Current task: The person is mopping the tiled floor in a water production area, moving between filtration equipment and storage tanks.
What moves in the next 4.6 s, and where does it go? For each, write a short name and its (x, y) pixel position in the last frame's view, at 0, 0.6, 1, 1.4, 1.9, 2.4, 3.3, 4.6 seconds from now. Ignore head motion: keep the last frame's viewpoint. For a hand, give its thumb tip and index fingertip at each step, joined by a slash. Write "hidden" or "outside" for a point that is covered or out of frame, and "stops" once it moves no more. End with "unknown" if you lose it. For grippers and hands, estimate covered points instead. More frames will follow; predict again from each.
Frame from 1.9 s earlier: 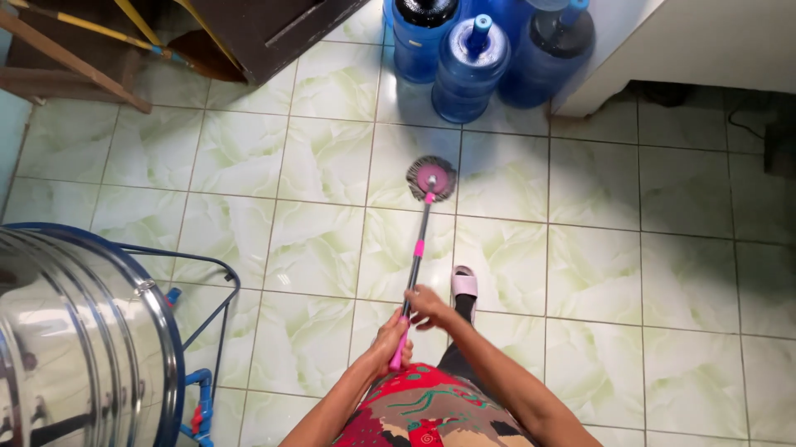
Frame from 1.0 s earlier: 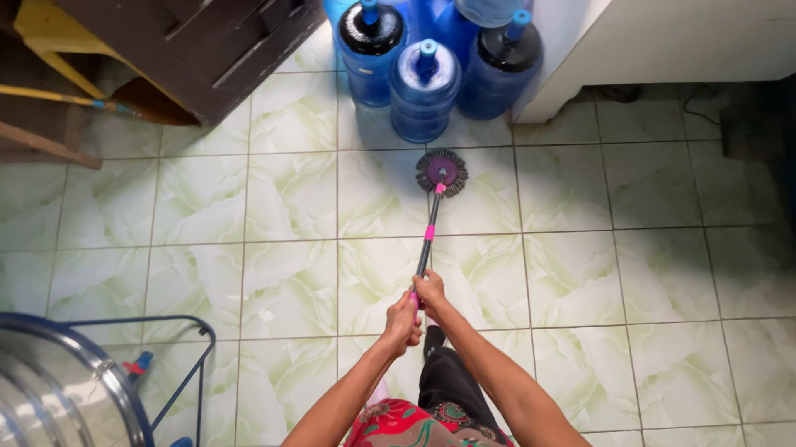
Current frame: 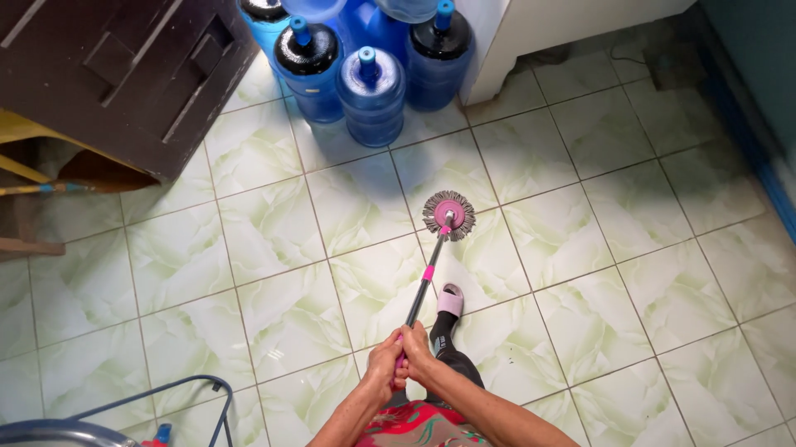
pink and gray spin mop: (430, 268) (475, 172) (480, 169) (473, 238) (522, 221) (610, 180) (666, 101) (770, 137)
left hand: (400, 342)/(401, 327) (457, 227)/(460, 218) (462, 218)/(466, 211) (419, 282)/(426, 275) (477, 264)/(479, 260) (583, 225)/(575, 221) (647, 153)/(645, 165) (782, 198)/(783, 205)
right hand: (405, 327)/(404, 329) (456, 224)/(456, 226) (460, 219)/(466, 210) (425, 276)/(430, 273) (472, 264)/(477, 257) (600, 240)/(592, 237) (675, 142)/(671, 140) outside

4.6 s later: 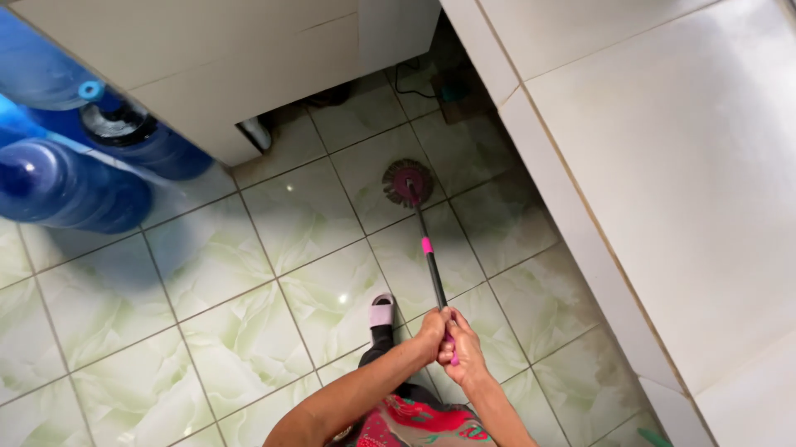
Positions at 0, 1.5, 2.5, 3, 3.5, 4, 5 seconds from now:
pink and gray spin mop: (427, 245) (447, 296) (367, 271) (371, 302) (280, 228) (295, 255) (228, 244)
left hand: (446, 310)/(450, 316) (500, 347)/(518, 363) (424, 312)/(411, 307) (426, 322)/(435, 333) (338, 244)/(349, 253) (363, 268)/(377, 275) (307, 232)/(325, 225)
right hand: (448, 320)/(447, 311) (516, 376)/(507, 355) (430, 329)/(422, 313) (439, 346)/(424, 333) (339, 262)/(330, 259) (367, 284)/(354, 275) (299, 244)/(291, 236)

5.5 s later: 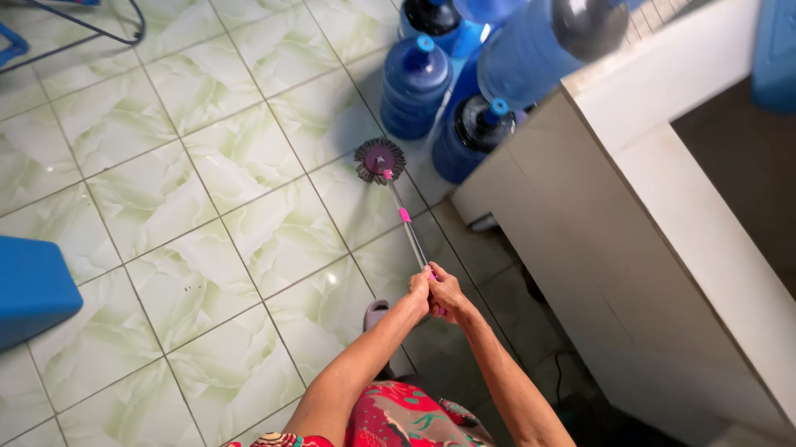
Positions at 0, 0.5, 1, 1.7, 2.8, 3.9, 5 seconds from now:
pink and gray spin mop: (404, 215) (394, 200) (348, 237) (224, 162) (102, 42) outside outside
left hand: (426, 265)/(439, 275) (419, 249)/(433, 253) (399, 270)/(417, 272) (280, 190)/(293, 191) (172, 71)/(185, 67) outside outside
right hand: (424, 274)/(428, 262) (422, 257)/(424, 243) (408, 281)/(401, 268) (272, 194)/(270, 183) (155, 52)/(157, 51) outside outside

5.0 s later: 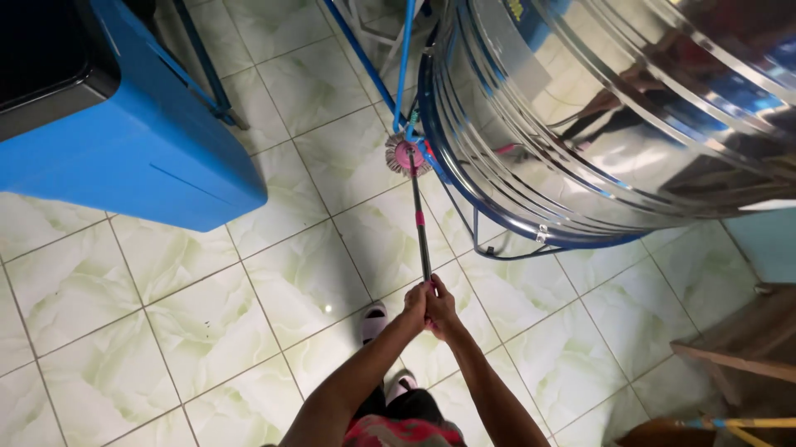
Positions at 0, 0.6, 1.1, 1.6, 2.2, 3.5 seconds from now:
pink and gray spin mop: (419, 219) (350, 164) (332, 121) (309, 84) (302, 53) (256, 6)
left hand: (425, 279)/(431, 286) (382, 228)/(396, 237) (359, 175)/(375, 183) (344, 137)/(357, 144) (336, 104)/(349, 111) (317, 75)/(329, 76)
right hand: (425, 284)/(430, 275) (383, 227)/(385, 218) (368, 174)/(365, 163) (346, 127)/(344, 118) (339, 85)/(336, 85) (308, 33)/(303, 27)

